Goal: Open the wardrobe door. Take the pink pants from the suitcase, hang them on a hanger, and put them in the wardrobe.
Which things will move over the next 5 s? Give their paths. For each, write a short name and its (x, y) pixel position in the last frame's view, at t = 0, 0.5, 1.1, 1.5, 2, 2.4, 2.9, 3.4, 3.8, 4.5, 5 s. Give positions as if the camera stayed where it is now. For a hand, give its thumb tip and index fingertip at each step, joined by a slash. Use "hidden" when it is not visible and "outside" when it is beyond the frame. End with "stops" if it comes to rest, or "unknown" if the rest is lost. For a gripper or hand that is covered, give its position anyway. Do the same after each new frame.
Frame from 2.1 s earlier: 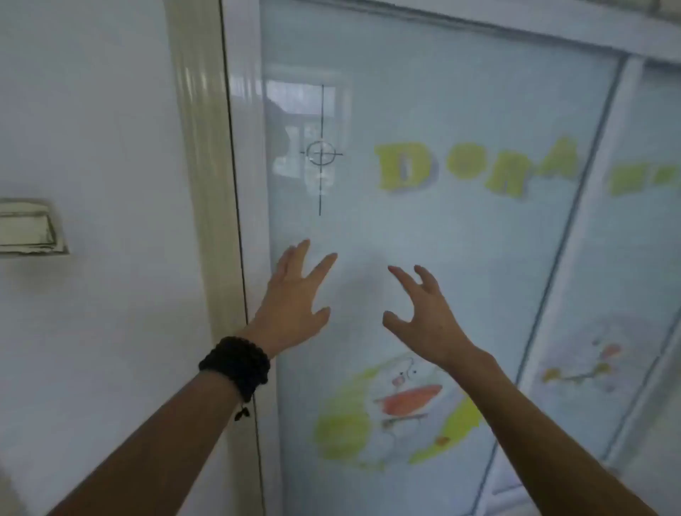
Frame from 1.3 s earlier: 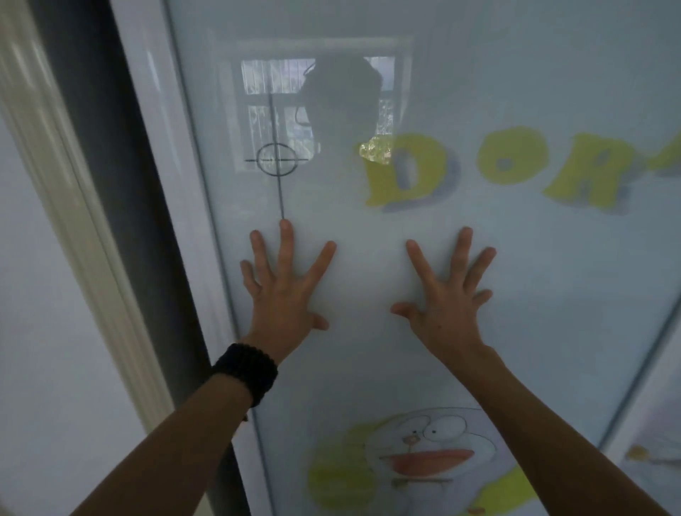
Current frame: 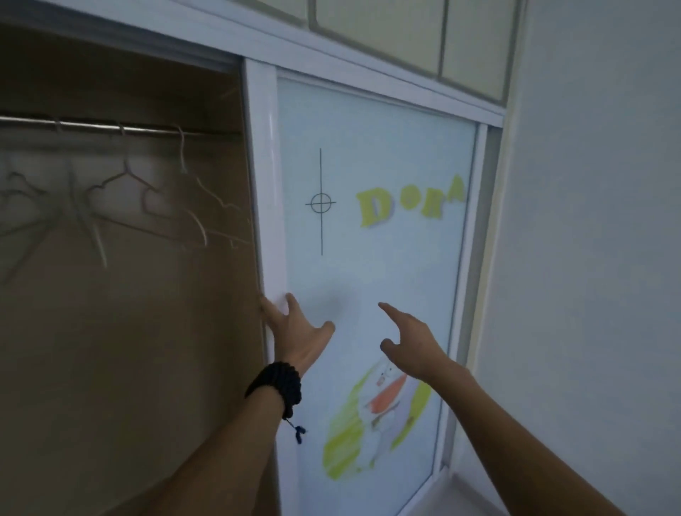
sliding wardrobe door with cartoon print: (367, 298) (404, 281) (350, 278) stops
pink pants: hidden hidden hidden hidden hidden hidden hidden hidden hidden (70, 440) (210, 376)
left hand: (331, 319)/(285, 291) (331, 320)/(309, 274) outside unknown
right hand: (385, 340)/(383, 301) (406, 320)/(402, 287) (100, 507)/(77, 462) unknown

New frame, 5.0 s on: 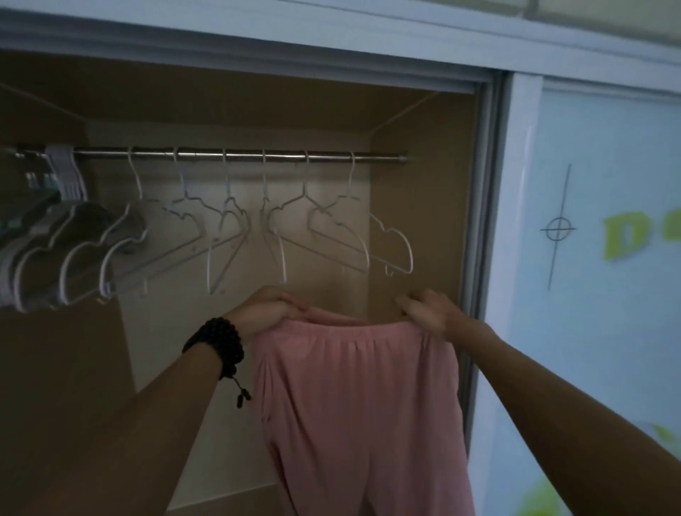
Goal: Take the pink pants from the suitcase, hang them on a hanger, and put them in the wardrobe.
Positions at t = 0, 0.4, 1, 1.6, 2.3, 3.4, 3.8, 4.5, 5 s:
pink pants: (362, 415) (358, 383) (342, 378) (400, 515) outside outside outside outside outside
white hanger: (362, 234) (365, 234) (380, 232) (449, 281) (515, 322) (493, 328) (443, 338) (344, 402) (278, 407)
left hand: (298, 316)/(308, 310) (304, 308)/(314, 299) (296, 309)/(303, 301) (370, 360)/(371, 374) (481, 355)/(510, 382) outside (203, 495)/(221, 509) (274, 387)/(301, 375) (253, 371)/(252, 427)
right hand: (396, 302)/(401, 318) (408, 241)/(412, 257) (395, 209)/(395, 238) (512, 338)/(507, 369) outside (588, 399)/(543, 433) (547, 407)/(505, 446) (445, 438)/(420, 497) outside

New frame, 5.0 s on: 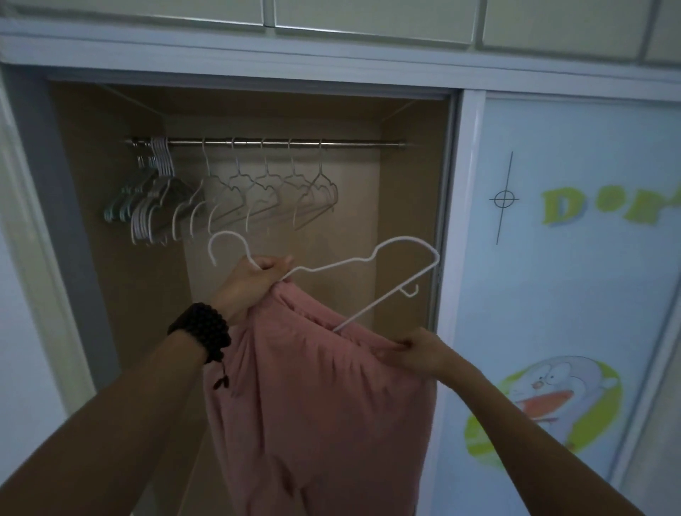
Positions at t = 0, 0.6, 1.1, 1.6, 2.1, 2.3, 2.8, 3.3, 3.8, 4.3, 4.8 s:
pink pants: (325, 410) (296, 407) (267, 415) (288, 409) (293, 393) (283, 389) (286, 395) (310, 379) (295, 381) (271, 395) (286, 372)
white hanger: (303, 287) (245, 296) (236, 336) (268, 320) (240, 323) (267, 319) (266, 298) (289, 273) (262, 284) (281, 282) (293, 277)
left hand: (293, 255)/(293, 276) (234, 279)/(241, 304) (257, 316)/(247, 339) (297, 305)/(279, 323) (269, 330)/(256, 346) (290, 305)/(267, 325) (286, 294)/(277, 301) (193, 289)/(190, 307) (254, 283)/(251, 302) (271, 275)/(262, 294) (240, 277)/(222, 294)
right hand: (379, 353)/(389, 357) (400, 310)/(406, 314) (377, 297)/(381, 311) (344, 271)/(348, 288) (386, 254)/(384, 258) (351, 255)/(344, 250) (340, 318)/(348, 318) (372, 290)/(375, 292) (400, 279)/(399, 270) (340, 303)/(338, 273) (357, 292)/(357, 287)

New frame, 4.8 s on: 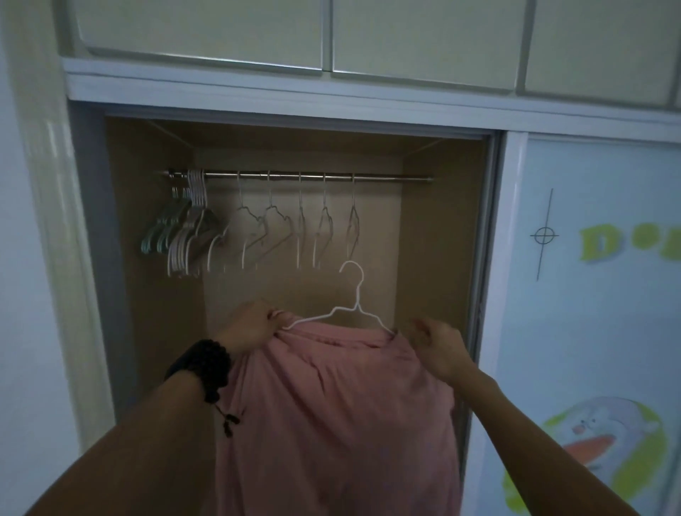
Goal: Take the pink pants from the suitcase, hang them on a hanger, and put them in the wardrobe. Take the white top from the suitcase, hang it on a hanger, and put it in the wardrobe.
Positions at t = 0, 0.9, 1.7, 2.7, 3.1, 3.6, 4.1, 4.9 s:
pink pants: (340, 420) (408, 285) (399, 258) stops
white hanger: (353, 317) (403, 215) (386, 213) stops
white top with black trim: hidden hidden hidden outside outside outside outside (49, 513)
left hand: (291, 314)/(274, 333) (402, 212)/(395, 220) (400, 239)/(391, 230) unknown
right hand: (413, 332)/(409, 326) (444, 249)/(435, 247) (433, 234)/(424, 237) outside outside outside outside (195, 396)/(175, 365)

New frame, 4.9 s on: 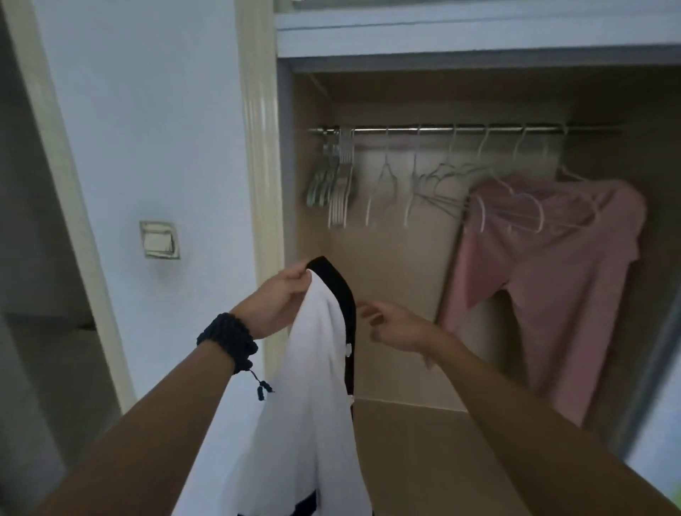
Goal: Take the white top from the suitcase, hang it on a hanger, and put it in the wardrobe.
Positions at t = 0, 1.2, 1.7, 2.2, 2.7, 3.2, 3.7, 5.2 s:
white top with black trim: (309, 404) (506, 330) (562, 341) (600, 329) (644, 316) (572, 299) (563, 317) (514, 426)
pale pink hanger: (521, 204) (521, 204) (521, 204) (521, 204) (525, 182) (494, 178) (493, 174) (475, 246)
left hand: (315, 281)/(329, 272) (506, 245)/(472, 261) (490, 267)/(490, 264) (578, 245)/(588, 218) (570, 200)/(588, 193) (495, 181)/(487, 196) (473, 193)/(466, 213) (447, 253)/(445, 258)
right hand: (374, 337)/(353, 307) (551, 262)/(545, 270) (629, 272)/(608, 276) (667, 265)/(648, 274) (640, 258)/(624, 261) (588, 247)/(587, 250) (556, 234)/(542, 247) (503, 286)/(496, 322)

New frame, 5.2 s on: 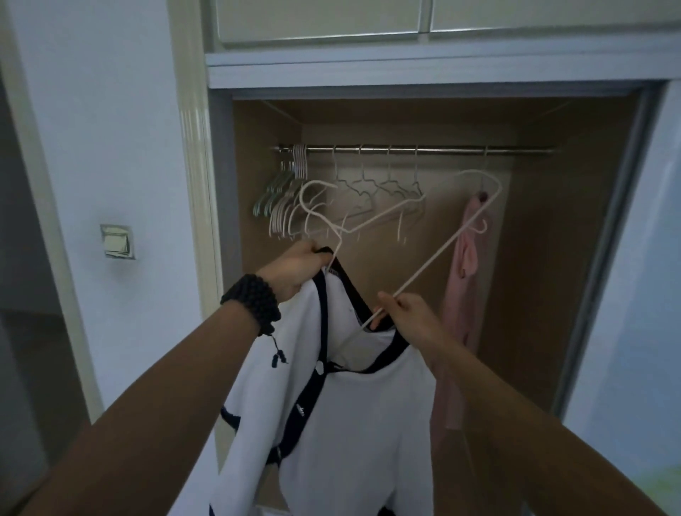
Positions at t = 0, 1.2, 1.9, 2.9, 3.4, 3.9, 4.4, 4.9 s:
white top with black trim: (335, 404) (399, 400) (388, 407) (370, 395) (353, 397) (357, 387) (352, 394) (367, 397)
pale pink hanger: (378, 255) (362, 288) (348, 314) (358, 301) (354, 295) (355, 306) (356, 296) (392, 303)
left hand: (330, 258)/(330, 263) (337, 267)/(331, 296) (355, 299)/(325, 313) (331, 302)/(325, 307) (322, 286)/(314, 298) (321, 297)/(312, 310) (328, 288)/(322, 304) (335, 300)/(311, 317)
right hand: (379, 290)/(371, 321) (469, 309)/(458, 303) (441, 284)/(447, 285) (412, 297)/(427, 313) (433, 300)/(422, 299) (464, 282)/(447, 278) (414, 313)/(405, 290) (451, 312)/(447, 317)

